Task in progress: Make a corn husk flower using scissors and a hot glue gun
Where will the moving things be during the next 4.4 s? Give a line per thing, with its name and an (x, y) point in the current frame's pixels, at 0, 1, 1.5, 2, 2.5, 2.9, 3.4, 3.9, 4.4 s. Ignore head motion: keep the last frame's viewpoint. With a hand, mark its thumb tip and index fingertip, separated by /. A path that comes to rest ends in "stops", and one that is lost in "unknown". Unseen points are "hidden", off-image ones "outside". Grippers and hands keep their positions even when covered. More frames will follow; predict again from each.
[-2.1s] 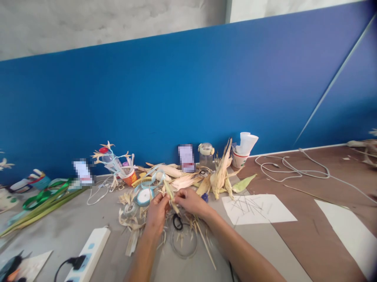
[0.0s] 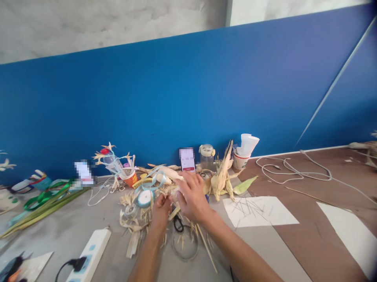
broad pale corn husk: (176, 193) (179, 190) (172, 192) (183, 199) (183, 189) (191, 203) (193, 204) (210, 231) (149, 182)
left hand: (172, 195)/(169, 198) (172, 196)/(170, 204) (173, 197)/(172, 201) (175, 198)/(175, 204) (178, 198)/(175, 203) (181, 200)/(184, 198) (180, 199)/(183, 198) (189, 205)/(191, 208) (158, 190)/(158, 201)
right hand: (181, 192)/(176, 182) (176, 192)/(175, 190) (176, 186)/(177, 187) (177, 183)/(176, 185) (175, 184)/(177, 185) (176, 181)/(179, 183) unknown

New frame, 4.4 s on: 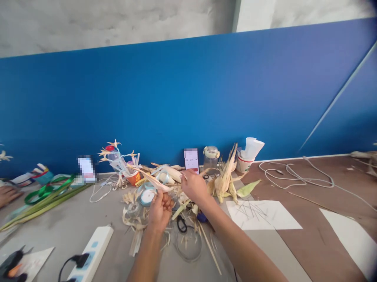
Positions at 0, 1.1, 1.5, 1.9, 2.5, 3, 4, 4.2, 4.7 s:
broad pale corn husk: (154, 181) (180, 182) (178, 184) (180, 186) (184, 183) (178, 186) stops
left hand: (163, 189)/(162, 200) (176, 193)/(172, 202) (175, 193)/(169, 200) (173, 192)/(169, 201) (183, 199)/(179, 204) (176, 194)/(174, 197) (178, 195)/(174, 203) (177, 195)/(174, 201) (175, 194)/(170, 201)
right hand: (181, 177)/(180, 172) (188, 192)/(187, 193) (185, 193)/(185, 194) (185, 193)/(186, 194) (186, 187)/(185, 186) (181, 197)/(181, 198) (188, 184)/(189, 190) stops

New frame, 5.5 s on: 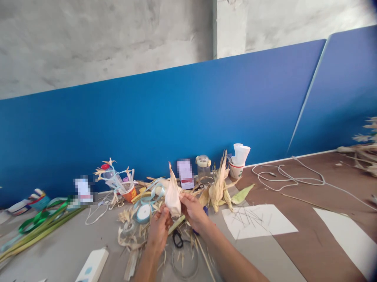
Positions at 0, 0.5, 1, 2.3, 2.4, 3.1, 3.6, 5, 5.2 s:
broad pale corn husk: (173, 194) (162, 197) (161, 197) (162, 198) (163, 199) (159, 200) (167, 204) (161, 193) (156, 191)
black-handled scissors: (177, 237) (177, 237) (177, 237) (176, 237) (176, 236) (185, 208) (184, 196) (185, 193) (180, 200)
left hand: (168, 207)/(169, 212) (158, 206)/(155, 214) (157, 205)/(154, 214) (155, 206)/(154, 215) (157, 207)/(154, 214) (152, 208)/(151, 213) (160, 211)/(160, 213) (152, 204)/(149, 214) (146, 204)/(145, 214)
right hand: (179, 195)/(179, 200) (181, 212)/(175, 211) (182, 209)/(182, 211) (179, 239)/(178, 222) (179, 240)/(177, 221) (183, 210)/(180, 210) (177, 198)/(176, 193) (179, 194)/(180, 188) (174, 201)/(173, 195)

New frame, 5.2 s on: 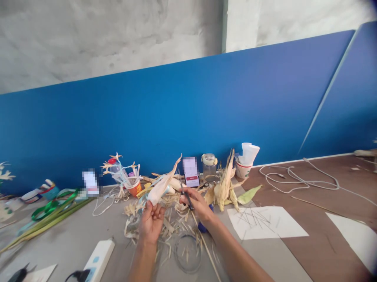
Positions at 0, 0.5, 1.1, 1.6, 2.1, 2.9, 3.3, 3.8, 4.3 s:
broad pale corn husk: (161, 187) (164, 188) (164, 188) (167, 194) (169, 197) (170, 198) (167, 189) (161, 195) (164, 198)
black-handled scissors: (187, 197) (176, 209) (177, 214) (182, 212) (186, 213) (186, 214) (184, 207) (178, 214) (178, 216)
left hand: (152, 199)/(151, 209) (157, 199)/(156, 209) (157, 200)/(155, 207) (158, 198)/(155, 208) (159, 200)/(156, 208) (160, 200)/(156, 209) (156, 199)/(160, 201) (156, 199)/(152, 208) (157, 199)/(152, 208)
right hand: (180, 198)/(179, 192) (175, 216)/(171, 215) (173, 220)/(171, 218) (181, 223)/(177, 219) (186, 223)/(182, 222) (188, 224)/(186, 225) (184, 217)/(183, 216) (176, 224)/(178, 223) (177, 225)/(179, 225)

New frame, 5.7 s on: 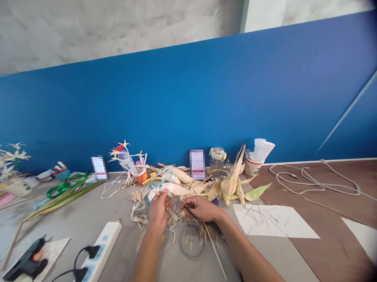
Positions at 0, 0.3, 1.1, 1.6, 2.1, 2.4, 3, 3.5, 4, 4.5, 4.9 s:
broad pale corn husk: (175, 189) (176, 190) (176, 191) (176, 191) (176, 191) (176, 191) (176, 191) (169, 194) (167, 191) (165, 190) (165, 189)
right hand: (182, 215)/(183, 214) (181, 214)/(180, 214) (182, 215)/(184, 214) (184, 215)/(186, 215) (183, 214)/(184, 214) (182, 214)/(184, 214) (182, 213)/(189, 215) (183, 208)/(183, 207) (181, 214)/(178, 208) (182, 214)/(179, 209) (181, 214)/(180, 211)

